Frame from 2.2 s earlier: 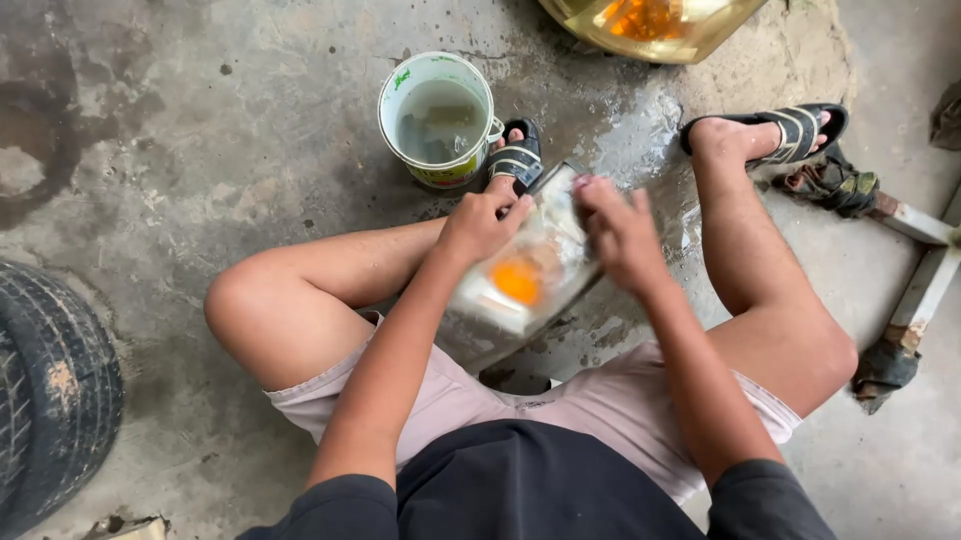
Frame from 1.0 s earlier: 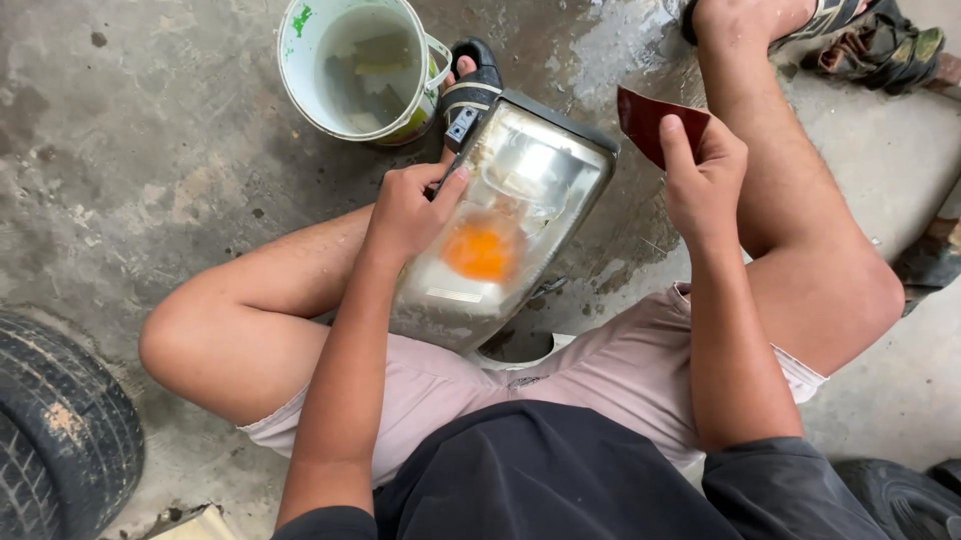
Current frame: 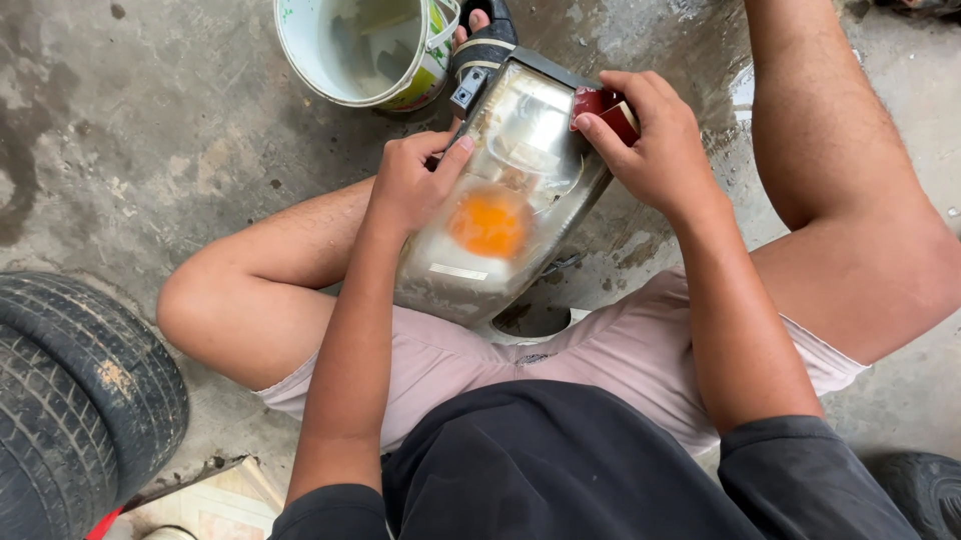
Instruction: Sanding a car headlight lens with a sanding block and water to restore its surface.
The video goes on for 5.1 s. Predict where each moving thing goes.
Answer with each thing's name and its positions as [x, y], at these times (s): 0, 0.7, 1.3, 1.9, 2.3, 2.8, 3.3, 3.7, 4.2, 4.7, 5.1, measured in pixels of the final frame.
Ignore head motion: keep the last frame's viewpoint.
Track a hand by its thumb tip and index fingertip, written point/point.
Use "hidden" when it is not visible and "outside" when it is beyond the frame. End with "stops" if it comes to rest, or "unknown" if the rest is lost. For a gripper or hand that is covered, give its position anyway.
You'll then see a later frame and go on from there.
clear car headlight with orange indicator: [499, 195] [497, 196] [488, 199] [501, 206] [500, 206] [503, 211] [495, 212] [492, 211] [504, 201] [495, 206] [488, 211]
dark red sanding block: [604, 114] [621, 104] [598, 110] [505, 151] [515, 146] [503, 151] [527, 112] [493, 176] [486, 180] [507, 152] [524, 117]
left hand: [463, 148]/[456, 155] [467, 149]/[455, 164] [469, 148]/[464, 168] [463, 128]/[455, 177] [468, 129]/[458, 173] [466, 119]/[469, 172] [468, 134]/[452, 176] [453, 120]/[456, 174] [462, 121]/[462, 162] [445, 112]/[450, 161] [447, 121]/[451, 164]
right hand: [588, 120]/[604, 79] [610, 73]/[637, 82] [598, 80]/[607, 95] [480, 179]/[503, 182] [529, 170]/[509, 145] [506, 174]/[488, 153] [539, 128]/[523, 91] [507, 213]/[488, 192] [494, 214]/[480, 196] [522, 191]/[498, 165] [533, 148]/[515, 110]

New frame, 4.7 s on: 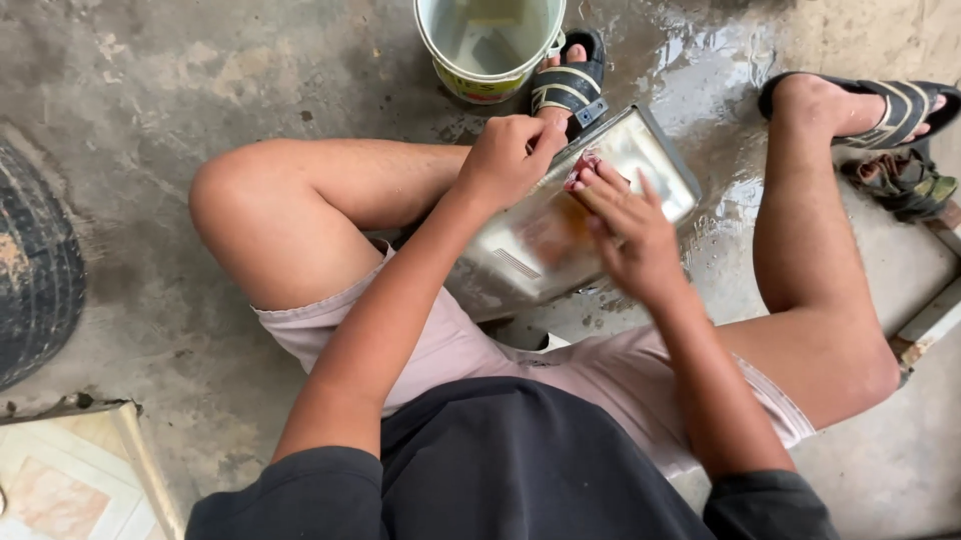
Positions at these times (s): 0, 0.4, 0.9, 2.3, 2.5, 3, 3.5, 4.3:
dark red sanding block: [587, 175] [616, 152] [618, 147] [584, 163] [557, 174] [593, 148] [613, 131] [563, 165]
right hand: [587, 213]/[575, 184] [611, 180]/[611, 143] [620, 173]/[619, 140] [597, 196]/[588, 155] [560, 217]/[544, 182] [600, 180]/[588, 138] [628, 157]/[617, 129] [574, 205]/[551, 171]

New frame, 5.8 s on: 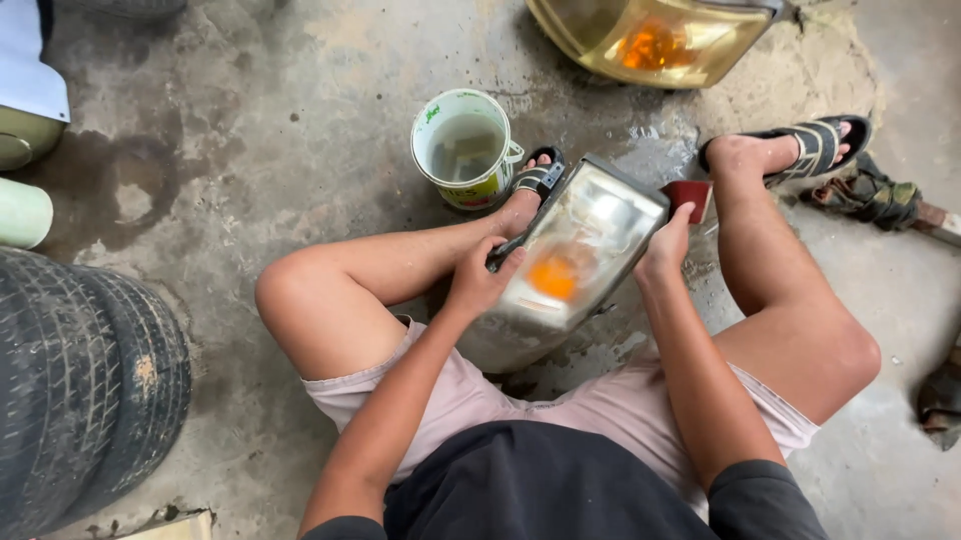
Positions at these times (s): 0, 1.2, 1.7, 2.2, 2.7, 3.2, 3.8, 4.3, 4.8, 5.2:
clear car headlight with orange indicator: [562, 262] [625, 220] [621, 203] [600, 236] [605, 229] [610, 226] [611, 219] [614, 221] [623, 211] [618, 213]
dark red sanding block: [686, 201] [785, 69] [729, 67] [627, 130] [639, 151] [644, 139] [644, 148] [644, 152] [615, 171] [608, 166]
left hand: [528, 252]/[511, 247] [583, 190]/[566, 195] [590, 133]/[576, 159] [572, 177]/[558, 203] [504, 138]/[498, 149] [615, 165]/[622, 168] [592, 203]/[581, 172] [591, 205]/[591, 170] [589, 198]/[579, 156] [589, 196]/[580, 162]
right hand: [697, 191]/[684, 204] [790, 61]/[785, 79] [734, 54]/[737, 83] [627, 146]/[618, 128] [632, 175]/[624, 143] [635, 152]/[638, 137] [631, 168]/[622, 138] [636, 161]/[630, 140] [608, 198]/[602, 169] [604, 189]/[597, 167]

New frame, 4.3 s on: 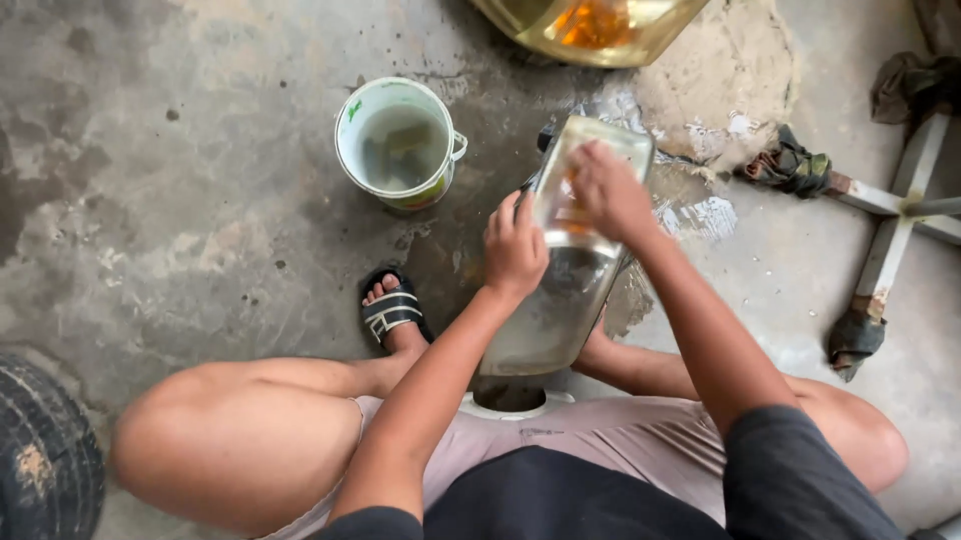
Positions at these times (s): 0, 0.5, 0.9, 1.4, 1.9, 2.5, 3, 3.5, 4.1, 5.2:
clear car headlight with orange indicator: [562, 249] [573, 243] [569, 247] [565, 256] [567, 255] [562, 257] [564, 254] [559, 254] [550, 250] [528, 255]
dark red sanding block: [586, 168] [561, 198] [552, 191] [560, 164] [557, 165] [549, 186] [557, 186] [539, 214] [574, 234] [537, 198]
left hand: [535, 230]/[532, 193] [534, 226]/[521, 183] [534, 227]/[522, 190] [550, 249]/[504, 188] [535, 240]/[500, 182] [550, 255]/[509, 195] [566, 260]/[500, 197] [535, 239]/[509, 193] [552, 229]/[506, 186] [541, 230]/[531, 185]
right hand: [579, 178]/[570, 153] [556, 230]/[546, 196] [550, 218]/[539, 191] [555, 178]/[551, 172] [552, 176]/[542, 167] [547, 195]/[541, 194] [557, 201]/[539, 195] [549, 256]/[528, 241] [552, 264]/[547, 225] [490, 213]/[540, 181]

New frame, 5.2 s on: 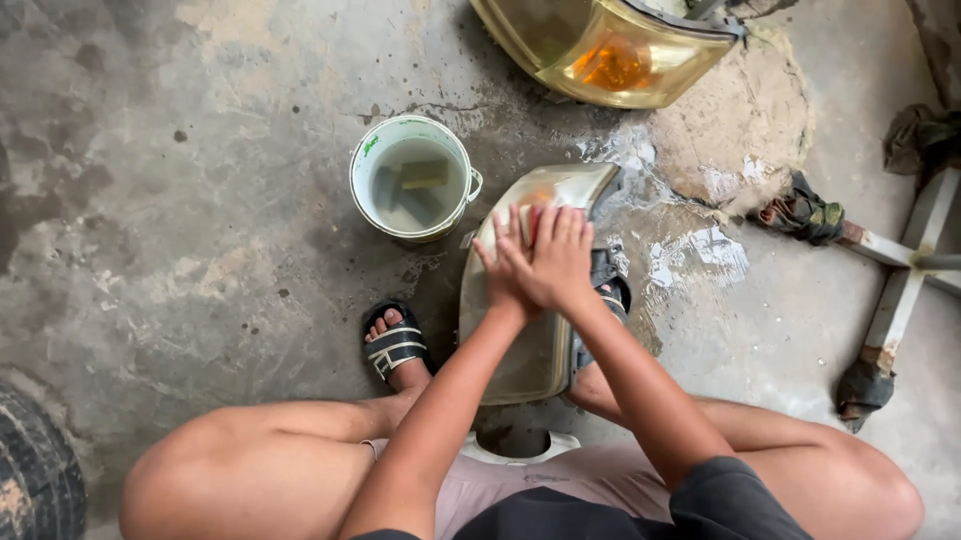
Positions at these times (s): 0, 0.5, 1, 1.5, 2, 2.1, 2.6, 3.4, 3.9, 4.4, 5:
clear car headlight with orange indicator: [533, 282] [553, 285] [561, 286] [567, 284] [567, 288] [565, 287] [568, 288] [564, 285] [567, 282] [565, 284] [567, 276]
dark red sanding block: [544, 225] [595, 189] [606, 209] [614, 182] [615, 207] [615, 222] [618, 247] [597, 219] [579, 185] [568, 212] [585, 197]
left hand: [547, 257]/[538, 212] [597, 264]/[568, 219] [607, 283]/[577, 221] [620, 279]/[589, 214] [618, 285]/[585, 217] [617, 291]/[585, 218] [588, 271]/[580, 207] [587, 290]/[550, 209] [612, 290]/[551, 208] [608, 285]/[551, 203] [603, 284]/[550, 197]
right hand: [496, 239]/[547, 207] [578, 172]/[600, 179] [577, 200]/[608, 194] [607, 160]/[609, 166] [590, 199]/[613, 193] [586, 213]/[613, 203] [605, 257]/[618, 229] [558, 224]/[590, 196] [552, 173]/[569, 169] [551, 221]/[544, 203] [562, 196]/[569, 175]

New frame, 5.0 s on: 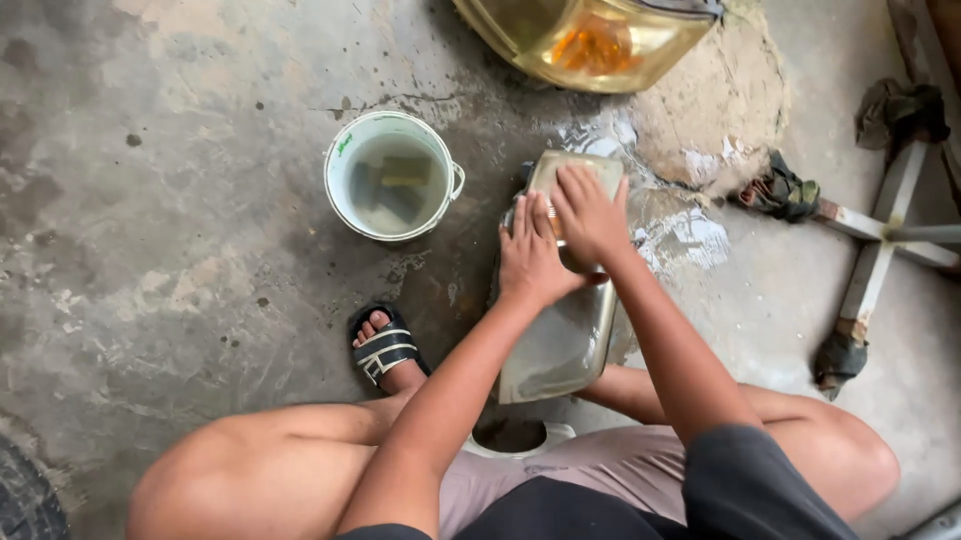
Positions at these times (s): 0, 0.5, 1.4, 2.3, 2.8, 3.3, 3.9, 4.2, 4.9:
clear car headlight with orange indicator: [560, 278] [560, 274] [551, 260] [565, 262] [561, 255] [560, 262] [558, 255] [566, 262] [562, 266]
dark red sanding block: [575, 195] [583, 236] [565, 310] [583, 308] [578, 305] [595, 240] [588, 288] [604, 228] [585, 311]
left hand: [597, 284]/[539, 196] [582, 274]/[540, 196] [537, 227]/[514, 194] [551, 232]/[531, 197] [551, 223]/[527, 188] [552, 232]/[525, 195] [554, 226]/[524, 190] [558, 229]/[530, 195] [557, 233]/[528, 198]
right hand: [552, 195]/[558, 171] [592, 234]/[583, 203] [554, 330]/[566, 289] [553, 332]/[583, 281] [550, 326]/[578, 278] [576, 245]/[593, 213] [548, 310]/[582, 261] [573, 235]/[600, 201] [549, 334]/[578, 285]

